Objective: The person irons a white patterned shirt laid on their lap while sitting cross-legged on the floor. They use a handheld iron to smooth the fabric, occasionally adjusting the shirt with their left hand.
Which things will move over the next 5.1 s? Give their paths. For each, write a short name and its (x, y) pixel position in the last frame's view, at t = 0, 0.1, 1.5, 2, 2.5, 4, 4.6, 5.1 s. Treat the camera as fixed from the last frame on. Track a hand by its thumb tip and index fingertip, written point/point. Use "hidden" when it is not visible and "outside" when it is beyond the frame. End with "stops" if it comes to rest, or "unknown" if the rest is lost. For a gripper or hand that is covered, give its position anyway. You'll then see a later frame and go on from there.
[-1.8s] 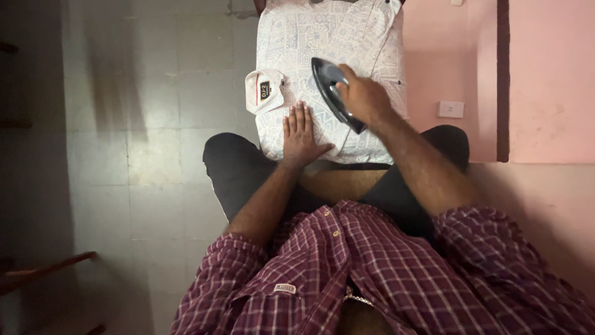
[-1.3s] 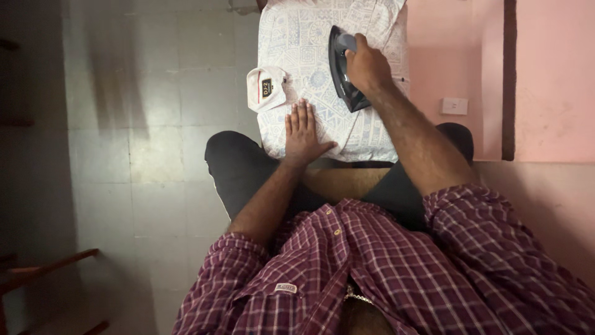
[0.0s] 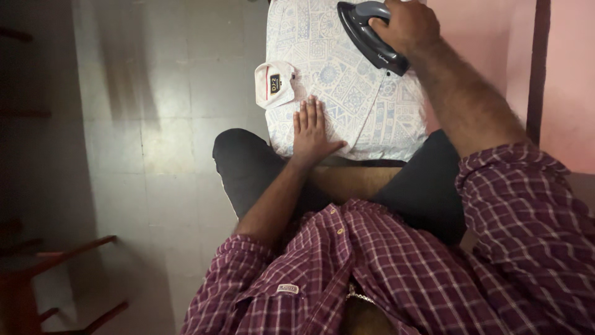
black clothes iron: (371, 37) (374, 35) hidden hidden (380, 29) (350, 83) (342, 114) (337, 132)
left hand: (345, 145)/(315, 101) (345, 144)/(315, 100) (344, 144)/(314, 101) (346, 143)/(316, 100) (347, 142)/(317, 98) (331, 125)/(312, 96) (295, 113)/(290, 116) (284, 105)/(283, 106)

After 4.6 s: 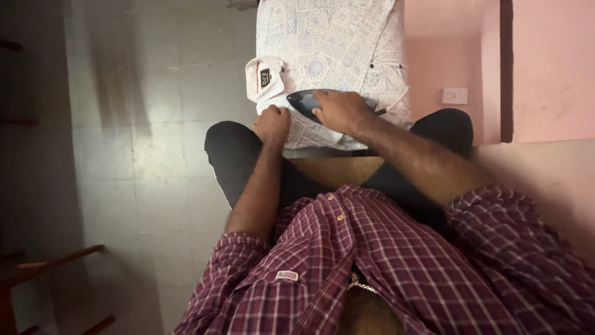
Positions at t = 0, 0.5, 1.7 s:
black clothes iron: (327, 107) (323, 124) (319, 107)
left hand: (282, 109)/(278, 112) (272, 102)/(271, 103) (272, 100)/(274, 102)
right hand: (314, 113)/(319, 95) (312, 139)/(309, 117) (313, 108)/(316, 90)

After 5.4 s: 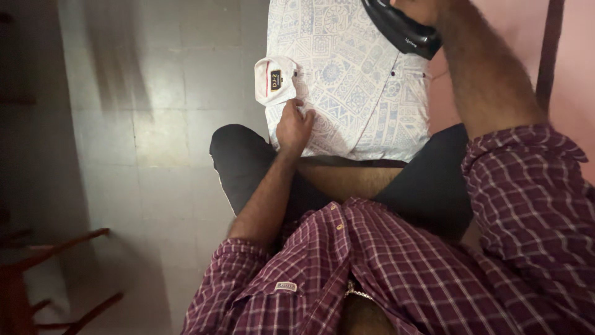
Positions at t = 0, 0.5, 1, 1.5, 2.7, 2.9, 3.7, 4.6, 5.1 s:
black clothes iron: (403, 25) (383, 37) (367, 48) (356, 61) (336, 123) (335, 129) (334, 95) (355, 50) (367, 39)
left hand: (313, 112)/(300, 104) (314, 109)/(301, 100) (314, 108)/(302, 99) (313, 108)/(302, 97) (282, 92)/(280, 100) (281, 91)/(280, 100) (303, 105)/(295, 108) stops
right hand: (392, 7)/outside (374, 26)/(379, 8) (359, 40)/(361, 22) (348, 56)/(349, 39) (323, 136)/(323, 113) (320, 146)/(319, 120) (330, 91)/(335, 73) (350, 36)/(359, 20) unknown

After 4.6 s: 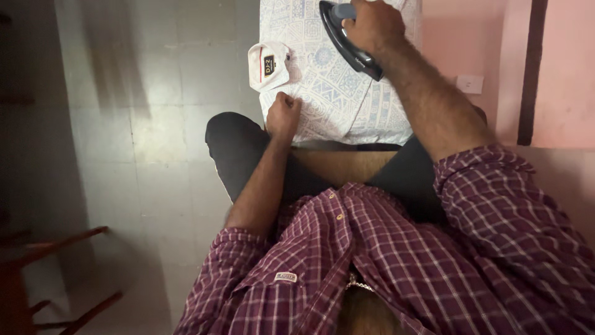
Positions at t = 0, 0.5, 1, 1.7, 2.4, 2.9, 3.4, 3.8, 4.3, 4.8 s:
black clothes iron: (350, 39) (362, 27) (373, 15) outside (380, 15) (360, 31) (349, 52) (342, 72) (336, 100) (332, 120)
white patterned shirt: (338, 67) (338, 67) (338, 67) (338, 67) (338, 67) (338, 67) (338, 67) (338, 67) (341, 54) (340, 56)
left hand: (299, 100)/(289, 102) (301, 100)/(292, 103) (301, 101)/(291, 105) (299, 101)/(289, 105) (300, 101)/(290, 104) (299, 99)/(290, 102) (296, 95)/(289, 99) (287, 87)/(285, 96) (278, 84)/(271, 85) (274, 85)/(270, 88)

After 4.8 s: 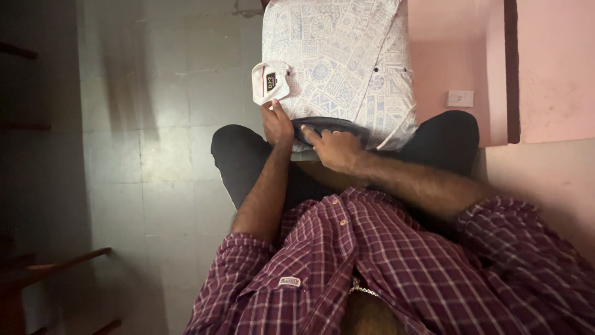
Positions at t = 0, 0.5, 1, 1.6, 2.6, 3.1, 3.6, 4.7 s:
black clothes iron: (330, 132) (326, 116) (333, 93) (345, 64) hidden hidden hidden (447, 22)
left hand: (275, 101)/(271, 104) (282, 110)/(278, 104) (333, 135)/(319, 101) (338, 137)/(324, 102) (339, 138)/(325, 104) (338, 138)/(324, 104) (342, 132)/(328, 97) (346, 24)/(335, 23)
right hand: (317, 148)/(306, 128) (322, 121)/(317, 100) (331, 87)/(328, 64) (341, 50)/(340, 30) unknown

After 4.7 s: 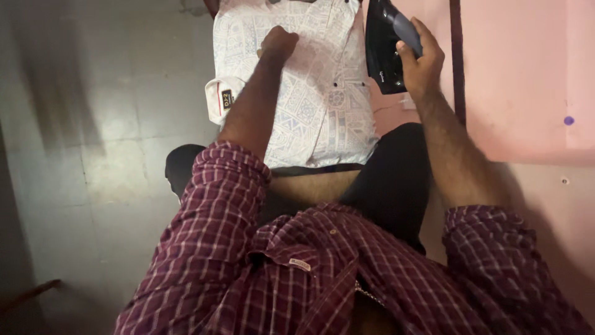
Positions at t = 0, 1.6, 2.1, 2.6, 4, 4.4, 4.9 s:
black clothes iron: (390, 47) (282, 64) (284, 73) (285, 83) stops
white patterned shirt: (294, 84) (273, 148) (265, 157) (265, 162) (285, 134) stops
left hand: (295, 40)/(285, 37) (276, 213)/(276, 210) (275, 230)/(276, 226) (264, 227)/(265, 224) (254, 163)/(250, 162) (260, 167)/(253, 157) (253, 148)/(246, 145)
right hand: (400, 44)/(412, 20) (298, 47)/(296, 46) unknown

